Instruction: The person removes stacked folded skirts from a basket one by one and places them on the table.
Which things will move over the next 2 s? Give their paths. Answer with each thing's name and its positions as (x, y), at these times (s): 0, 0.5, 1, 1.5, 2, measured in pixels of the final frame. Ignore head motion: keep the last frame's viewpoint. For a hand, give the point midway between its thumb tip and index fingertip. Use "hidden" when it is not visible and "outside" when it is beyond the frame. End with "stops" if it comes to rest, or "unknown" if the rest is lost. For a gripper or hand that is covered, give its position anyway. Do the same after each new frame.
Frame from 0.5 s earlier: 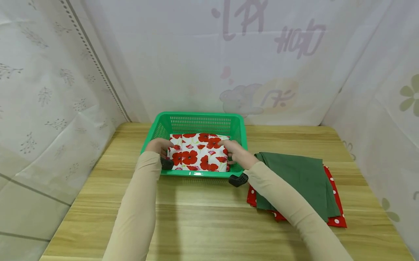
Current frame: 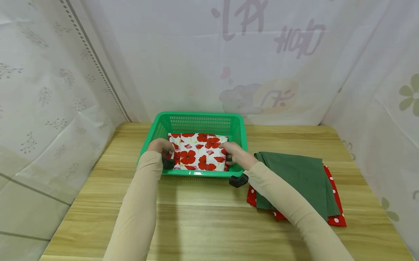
folded white skirt with red flowers: (198, 152) (196, 152) (196, 150) (199, 146) (205, 141)
left hand: (167, 151) (168, 149) (167, 143) (170, 134) (176, 130)
right hand: (215, 148) (211, 150) (214, 142) (217, 137) (224, 133)

